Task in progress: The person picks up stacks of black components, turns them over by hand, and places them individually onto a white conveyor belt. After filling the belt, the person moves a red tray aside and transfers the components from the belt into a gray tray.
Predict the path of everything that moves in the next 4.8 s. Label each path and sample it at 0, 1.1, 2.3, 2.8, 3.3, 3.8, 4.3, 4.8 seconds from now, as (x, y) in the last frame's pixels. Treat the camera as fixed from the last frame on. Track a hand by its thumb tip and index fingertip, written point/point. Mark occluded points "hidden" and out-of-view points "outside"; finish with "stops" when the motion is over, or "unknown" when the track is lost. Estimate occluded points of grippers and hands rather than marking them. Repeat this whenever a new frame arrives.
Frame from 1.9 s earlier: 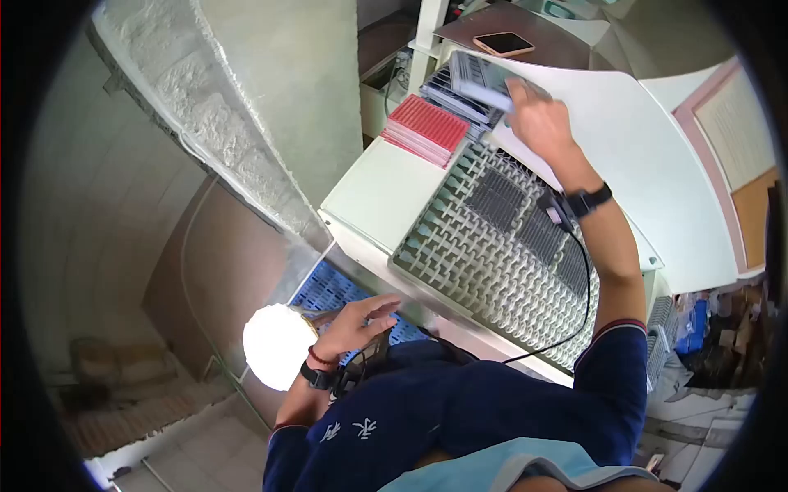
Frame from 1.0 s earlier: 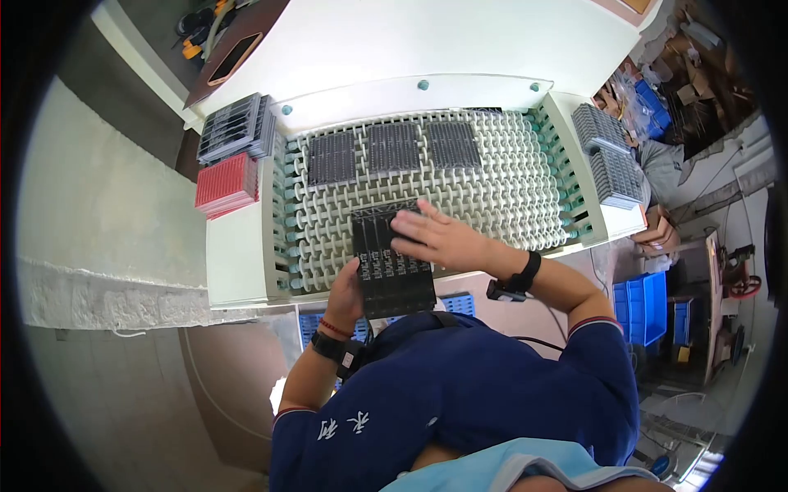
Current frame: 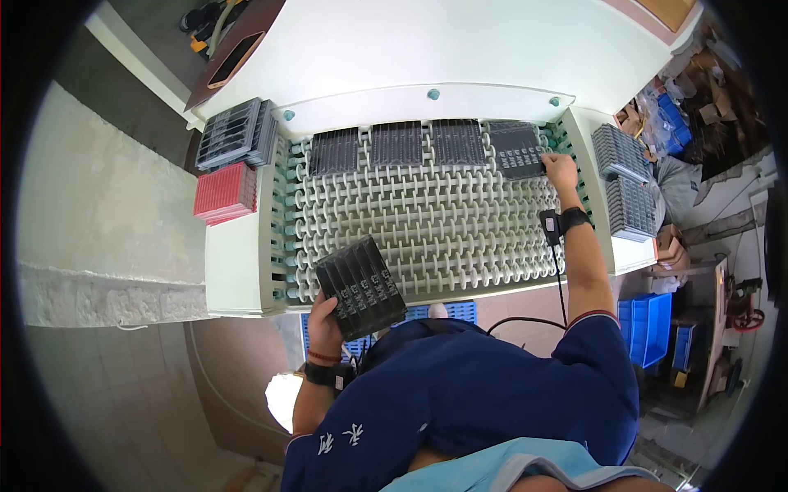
stack of black panels: (359, 288) (337, 295) (360, 294) (359, 297) (323, 333) (331, 316) (352, 302) (340, 311)
black printed panel: (517, 150) (503, 129) (503, 129) (503, 129) hidden hidden hidden hidden
black printed panel: hidden (320, 287) (379, 179) stops
black printed panel: hidden hidden hidden hidden (362, 240) (335, 180) stops
black printed panel: hidden hidden hidden hidden hidden (368, 250) (362, 233) (362, 233)
black printed panel: hidden hidden hidden hidden hidden hidden (412, 261) (434, 219)
left hand: (334, 299)/(339, 273) (320, 296)/(318, 277) (332, 300)/(343, 278) (338, 307)/(337, 286) (300, 346)/(310, 319) (311, 328)/(314, 307) (338, 304)/(339, 284) (318, 321)/(324, 296)
right hand: (544, 153)/(549, 157) (370, 272)/(373, 274) (523, 202)/(521, 204) (409, 272)/(415, 270) (387, 245)/(392, 256) (421, 235)/(428, 232) (463, 241)/(460, 245) (552, 215)/(555, 214)

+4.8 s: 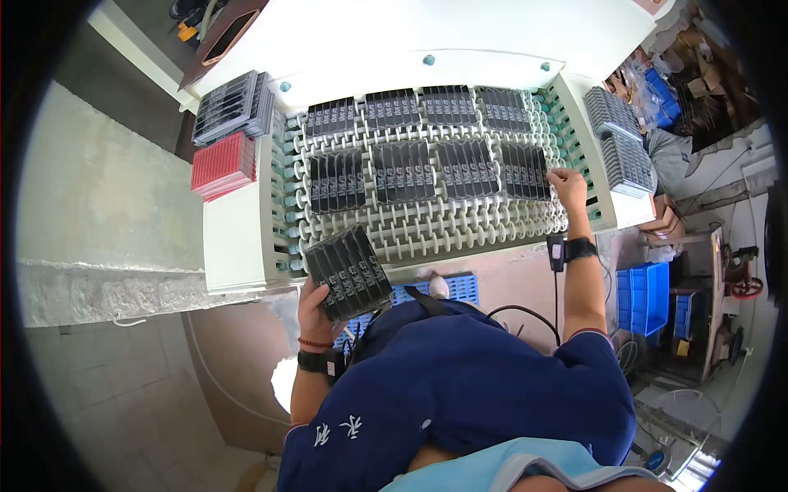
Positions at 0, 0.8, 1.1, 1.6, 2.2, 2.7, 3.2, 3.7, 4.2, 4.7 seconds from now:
stack of black panels: (348, 273) (330, 296) (332, 290) (332, 282) (343, 280) (366, 277) (390, 269) (389, 278) (341, 313) (337, 311)
black printed panel: (524, 171) (514, 142) stops
black printed panel: hidden (382, 228) (342, 206) stops
black printed panel: hidden hidden hidden (409, 223) (417, 208) (411, 192) (391, 112) stops
black printed panel: hidden hidden hidden hidden (535, 197) (503, 110) stops
black printed panel: hidden hidden hidden hidden hidden hidden hidden (412, 275) (426, 231) (332, 180)
left hand: (326, 285)/(331, 259) (299, 305)/(311, 283) (311, 301)/(310, 282) (316, 285)/(315, 268) (314, 288)/(324, 265) (340, 286)/(348, 263) (363, 278)/(370, 260) (351, 290)/(374, 272) (319, 326)/(325, 307) (319, 325)/(319, 304)
right hand: (551, 173)/(554, 172) (409, 234)/(413, 241) (369, 246)/(375, 252) (437, 222)/(441, 229) (557, 200)/(563, 197) (417, 230)/(415, 206) (421, 272)/(424, 265) (430, 277)/(431, 278) (452, 238)/(450, 244) (377, 260)/(384, 265)

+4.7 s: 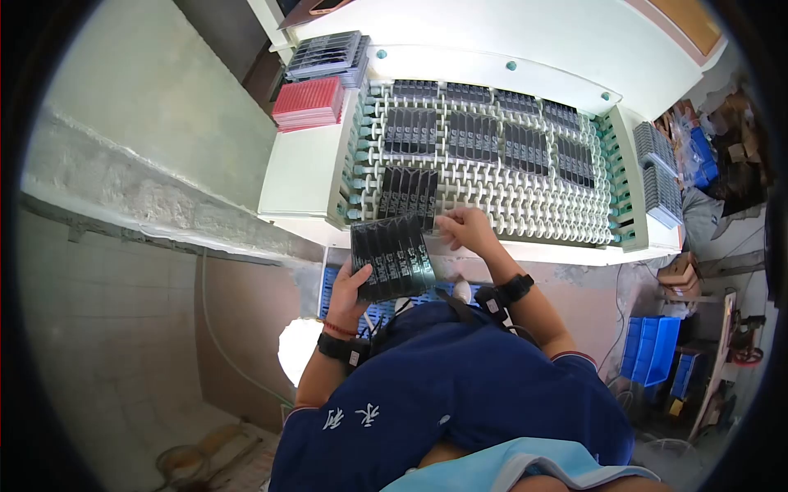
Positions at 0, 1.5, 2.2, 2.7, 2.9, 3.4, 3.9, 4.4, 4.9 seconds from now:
stack of black panels: (392, 257) (454, 223) (436, 220) (426, 236) (411, 246) (381, 253) (403, 241) (397, 244) (425, 238)
black printed panel: hidden hidden (587, 177) (573, 117) stops
black printed panel: hidden hidden hidden (445, 219) (438, 220) (419, 196) (422, 160) stops
black printed panel: hidden hidden hidden hidden hidden hidden (410, 222) (486, 138) (486, 138)
black printed panel: hidden hidden hidden hidden hidden hidden hidden (532, 197) (544, 167)
left hand: (371, 266)/(374, 248) (433, 227)/(436, 212) (412, 222)/(419, 210) (406, 242)/(410, 227) (385, 246)/(396, 234) (353, 262)/(366, 247) (376, 245)/(383, 230) (374, 250)/(386, 235) (412, 237)/(418, 219)
right hand: (439, 220)/(443, 228) (496, 231)/(498, 225) (575, 191)/(585, 186) (462, 247)/(470, 255) (462, 242)/(468, 251) (441, 218)/(443, 227) (444, 233)/(444, 239) (553, 204)/(553, 209) (500, 229)/(495, 233)

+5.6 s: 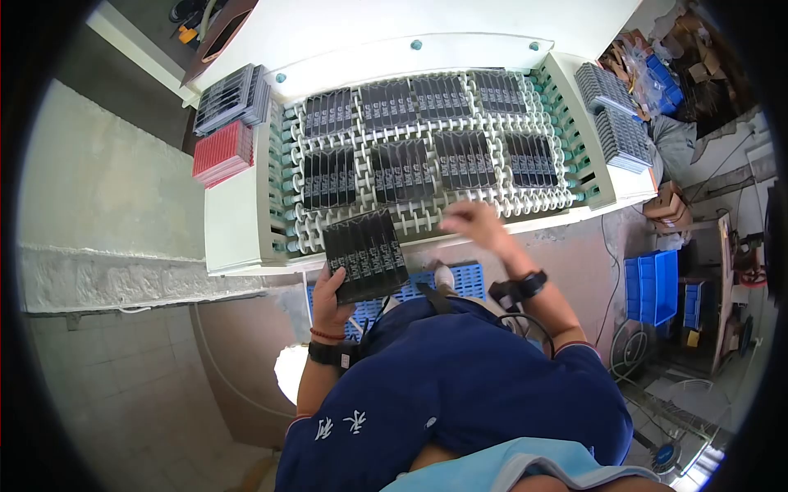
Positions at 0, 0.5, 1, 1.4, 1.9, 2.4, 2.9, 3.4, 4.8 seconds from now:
stack of black panels: (366, 255) (334, 276) (324, 284) (345, 271) (333, 274) (356, 269) (375, 253) (381, 243) (358, 242)
black printed panel: hidden (396, 212) (321, 226) (326, 200) stops
black printed panel: hidden hidden hidden (350, 256) (415, 206) (404, 193) (388, 118) stops
black printed panel: hidden hidden hidden hidden (473, 195) (455, 114) stops
black printed panel: hidden hidden hidden hidden hidden hidden (378, 238) (539, 163) (515, 117)
left hand: (343, 269)/(347, 249) (305, 293)/(317, 273) (298, 299)/(307, 281) (317, 281)/(321, 264) (313, 284)/(318, 266) (328, 279)/(340, 263) (356, 263)/(357, 243) (363, 260)/(362, 240) (333, 247)/(339, 240)
right hand: (445, 225)/(447, 217) (429, 223)/(432, 232) (353, 239)/(361, 248) (382, 256)/(387, 262) (502, 201)/(505, 204) (413, 227)/(416, 199) (417, 250)/(419, 251) (562, 180)/(567, 177) (396, 251)/(399, 250)

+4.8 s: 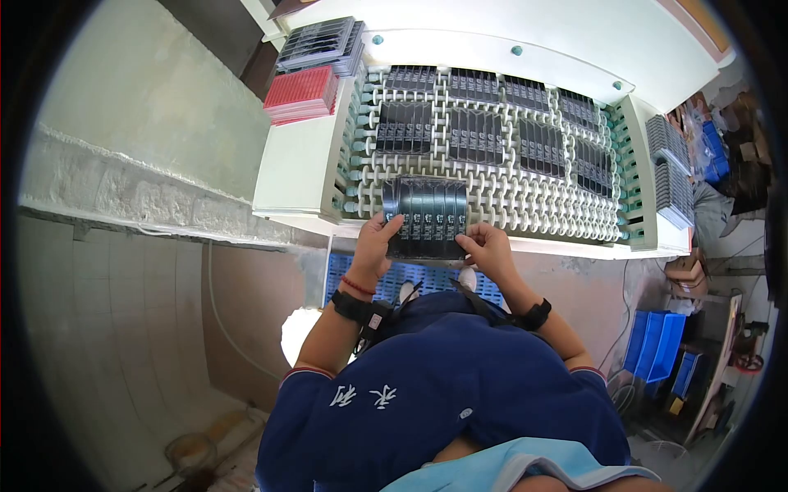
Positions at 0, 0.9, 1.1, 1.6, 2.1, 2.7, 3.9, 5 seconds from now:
stack of black panels: (426, 219) (551, 206) (589, 213) (603, 212) (514, 181) (358, 43) (286, 47) hidden
black printed panel: hidden (462, 202) (483, 196) (479, 179) (468, 85) stops
thick stack of black panels: hidden hidden hidden hidden (317, 48) (317, 48) (317, 48) (303, 28)
left hand: (400, 217)/(408, 211) (457, 245)/(467, 211) (489, 235)/(494, 202) (493, 217)/(490, 181) (396, 220)/(382, 194) (288, 179)/(272, 165) stops
right hand: (460, 237)/(462, 238) (576, 224)/(576, 229) (607, 230)/(606, 233) (623, 233)/(620, 231) (546, 193)/(543, 189) (391, 20)/(388, 24) (308, 62)/(295, 42) (307, 31)/(292, 16)

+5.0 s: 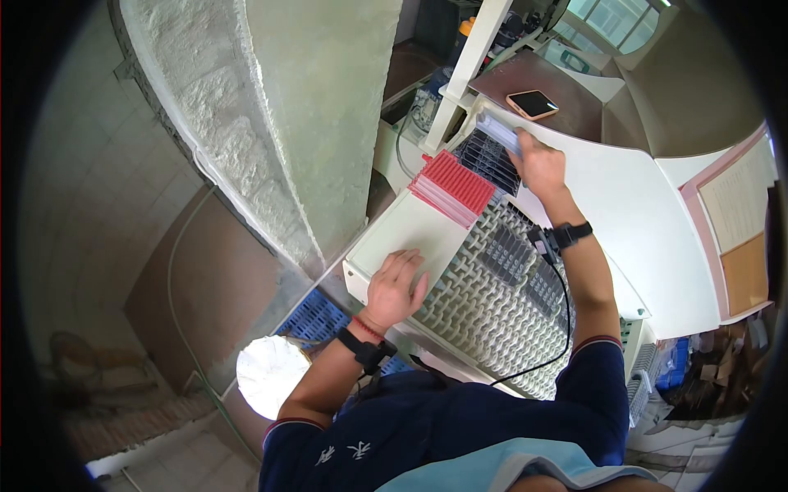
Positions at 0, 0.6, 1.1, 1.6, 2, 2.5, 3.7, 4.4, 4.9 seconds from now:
thick stack of black panels: (500, 133) (395, 278) (403, 277) (410, 280) stops
thin stack of black panels: hidden hidden hidden hidden (483, 321) (492, 346) (481, 334) (493, 342) (511, 346)
black printed panel: hidden hidden hidden hidden hidden hidden (518, 316) (544, 298) (544, 298)
left hand: (423, 275)/(421, 259) (323, 278)/(312, 257) (364, 281)/(362, 266) (386, 304)/(377, 285) (431, 370)/(433, 345) (478, 347)/(488, 338) (466, 334)/(473, 322) (480, 340)/(487, 333) (500, 348)/(500, 336)
right hand: (513, 151)/(519, 129) (423, 292)/(414, 286) (431, 315)/(422, 287) (455, 317)/(448, 322) (501, 342)/(488, 335) (511, 363)/(501, 361) (533, 334)/(528, 336) (575, 344)/(569, 347) (532, 360)/(529, 364)

